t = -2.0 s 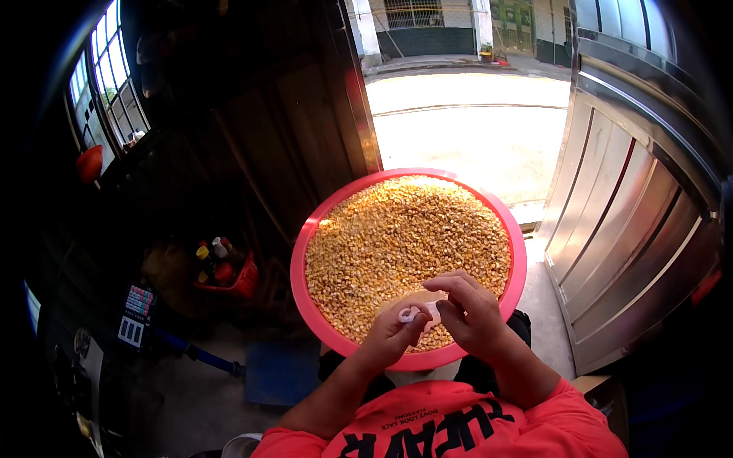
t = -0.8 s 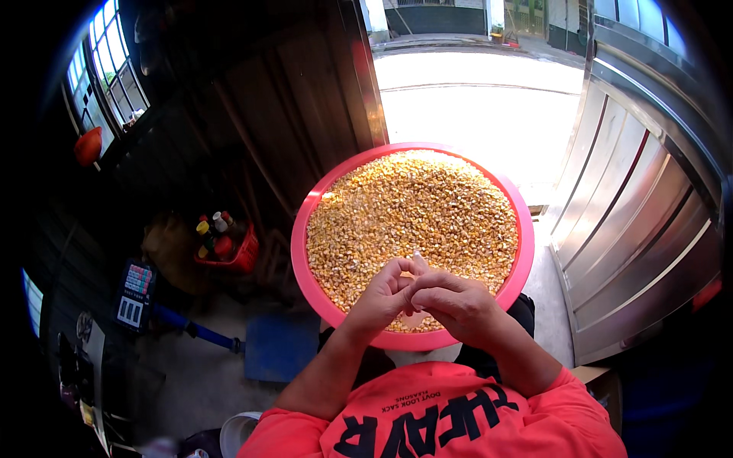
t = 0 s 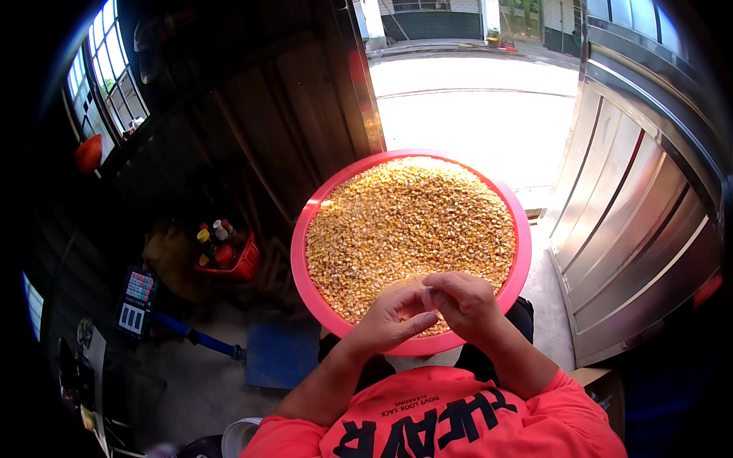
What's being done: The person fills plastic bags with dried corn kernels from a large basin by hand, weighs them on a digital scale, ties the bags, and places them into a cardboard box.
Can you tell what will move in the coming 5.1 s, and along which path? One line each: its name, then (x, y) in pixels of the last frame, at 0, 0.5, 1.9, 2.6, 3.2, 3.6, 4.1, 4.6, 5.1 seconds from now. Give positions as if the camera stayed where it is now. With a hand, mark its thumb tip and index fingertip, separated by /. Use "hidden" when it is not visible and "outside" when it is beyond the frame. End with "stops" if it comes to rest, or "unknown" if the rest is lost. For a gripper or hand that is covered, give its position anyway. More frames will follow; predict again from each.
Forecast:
knotted clear plastic bag of corn: (415, 302) (417, 302) (422, 302) (415, 305) (411, 310) (414, 289) (488, 275) (602, 370) (613, 444)
left hand: (432, 308)/(436, 309) (416, 296)/(420, 297) (421, 304)/(426, 299) (418, 297)/(424, 286) (408, 294)/(421, 285) (385, 284)/(389, 263) (369, 292)/(376, 289) (356, 284)/(362, 281) (344, 270)/(348, 267)
right hand: (433, 292)/(432, 284) (430, 310)/(428, 298) (432, 302)/(434, 287) (415, 298)/(407, 293) (420, 297)/(407, 298) (428, 265)/(422, 271) (530, 219)/(517, 226) (653, 352)/(646, 349) (639, 442)/(635, 444)

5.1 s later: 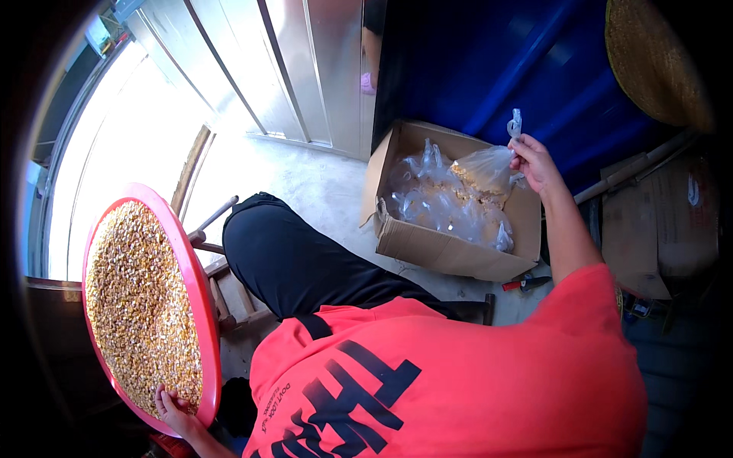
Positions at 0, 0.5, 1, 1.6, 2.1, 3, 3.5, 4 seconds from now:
knotted clear plastic bag of corn: (486, 171) (523, 202) (515, 243) (517, 246) (517, 246) hidden hidden hidden
left hand: (159, 391)/(158, 385) (158, 391)/(156, 384) (161, 391)/(159, 384) (164, 387)/(163, 382) (172, 390)/(173, 385) (175, 374)/(176, 369) (207, 414)/(200, 408) outside
right hand: (513, 141)/(512, 147) (547, 186)/(546, 188) (527, 241)/(528, 240) (533, 246)/(534, 244) (499, 236)/(499, 238) (430, 140)/(428, 144) (179, 317)/(175, 326) (180, 318)/(178, 324)

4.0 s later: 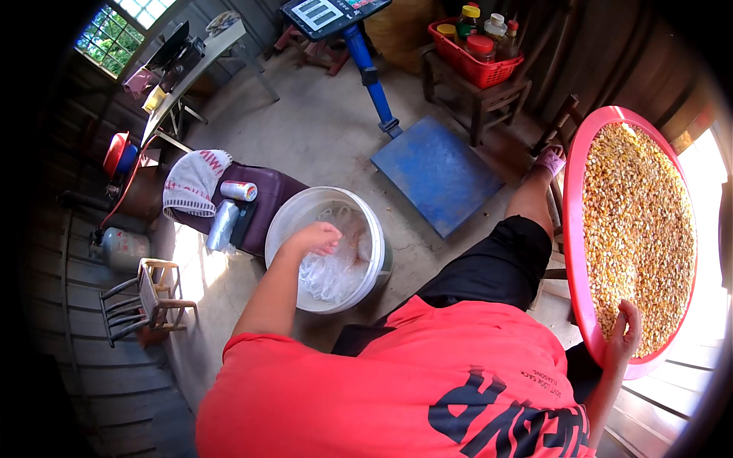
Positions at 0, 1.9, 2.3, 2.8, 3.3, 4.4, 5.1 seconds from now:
clear plastic bag with loop handles: hidden (341, 200) (549, 220) (579, 237) (573, 227) (595, 258) (627, 296)
left hand: (340, 236)/(339, 240) (332, 183)/(337, 182) (548, 205)/(557, 204) (575, 221)/(580, 217) (575, 207)/(580, 204) (586, 246)/(586, 244) (589, 270)/(592, 261)
right hand: (625, 314)/(624, 305) (611, 316)/(613, 310) outside outside unknown

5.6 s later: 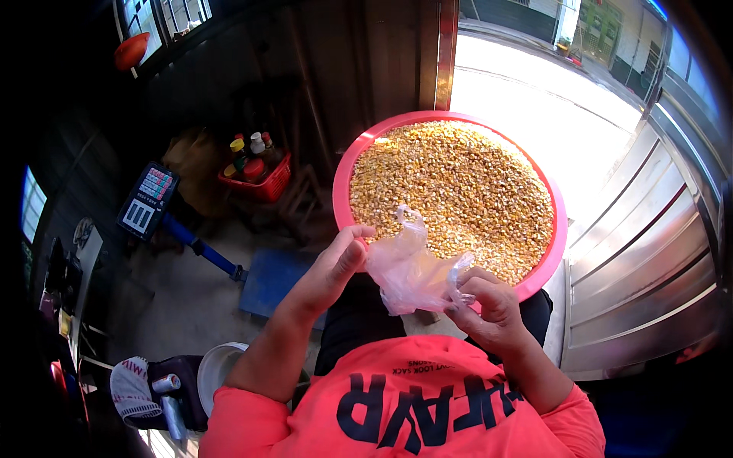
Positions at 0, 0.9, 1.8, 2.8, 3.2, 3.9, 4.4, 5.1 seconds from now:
clear plastic bag with loop handles: (412, 273) (400, 292) (455, 282) (467, 254) (464, 256) (449, 260) (440, 265) (430, 265)
left hand: (356, 248)/(368, 234) (337, 268)/(340, 263) (388, 241)/(389, 229) (443, 255)/(437, 251) (412, 235)/(416, 236) (412, 251)/(413, 254) (413, 260)/(410, 258) (409, 265)/(408, 263)
right hand: (449, 308)/(457, 305) (455, 296)/(460, 291) (532, 292)/(529, 293) (510, 240)/(502, 244) (518, 232)/(497, 236) (501, 235)/(484, 231) (407, 215)/(397, 207) (411, 228)/(408, 226)

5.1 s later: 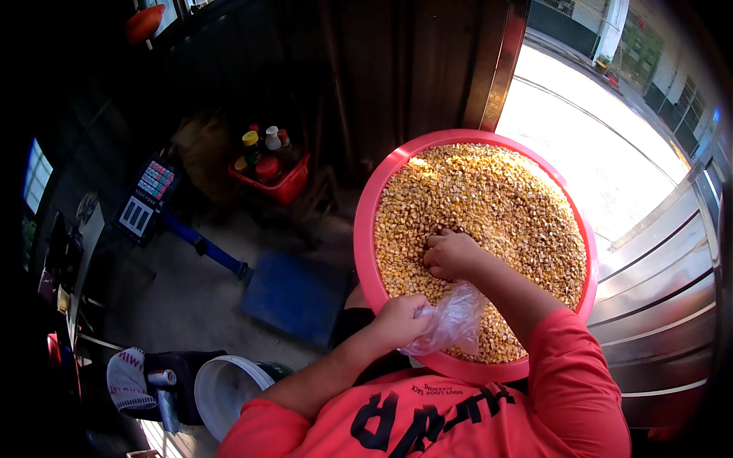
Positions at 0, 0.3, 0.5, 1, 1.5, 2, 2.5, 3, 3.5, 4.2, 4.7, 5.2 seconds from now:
clear plastic bag with loop handles: (451, 321) (459, 322) (461, 317) (466, 317) (453, 316) (459, 318) (452, 312) (452, 308) (457, 309) (457, 314) (452, 316) (467, 320)
left hand: (429, 318)/(428, 314) (432, 318)/(430, 312) (434, 317)/(431, 312) (439, 321)/(433, 315) (433, 317)/(431, 316) (429, 315)/(428, 312) (428, 308)/(427, 307) (431, 302)/(427, 302) (437, 281)/(439, 282) (436, 272)/(436, 275) (432, 271)/(438, 274) (441, 273)/(445, 280)
right hand: (437, 270)/(433, 266) (471, 272)/(467, 268) (488, 275)/(483, 270) (427, 251)/(417, 240) (411, 246)/(411, 242) (459, 253)/(454, 248) (496, 254)/(493, 247) (515, 246)/(509, 230) (461, 326)/(456, 320) (469, 335)/(462, 322) (475, 337)/(463, 314) (499, 290)/(499, 275)

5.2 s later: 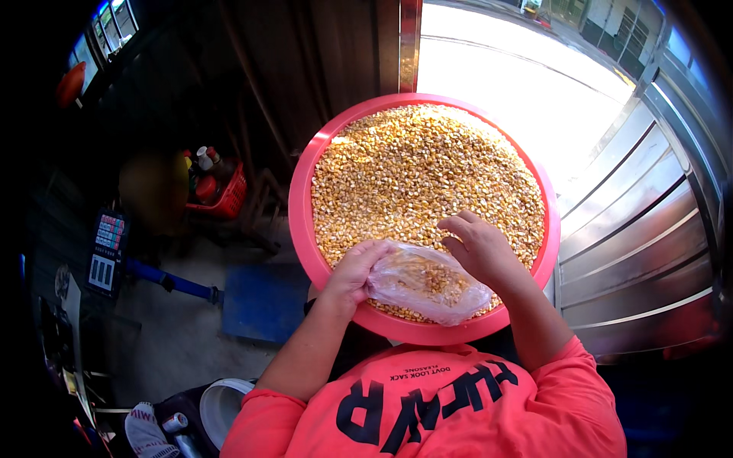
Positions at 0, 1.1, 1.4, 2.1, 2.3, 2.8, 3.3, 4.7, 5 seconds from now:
left hand: (386, 243)/(392, 249) (389, 244)/(396, 247) (394, 246)/(403, 250) (400, 255)/(406, 265) (397, 252)/(404, 262) (395, 248)/(403, 253) (393, 249)/(400, 255) (389, 246)/(397, 249) (390, 247)/(397, 255)
right hand: (447, 245)/(443, 230) (428, 277)/(417, 270) (425, 243)/(415, 234) (425, 215)/(428, 211) (441, 210)/(445, 209) (416, 263)/(421, 258) (456, 235)/(459, 225) (457, 294)/(445, 290) (499, 248)/(502, 232)

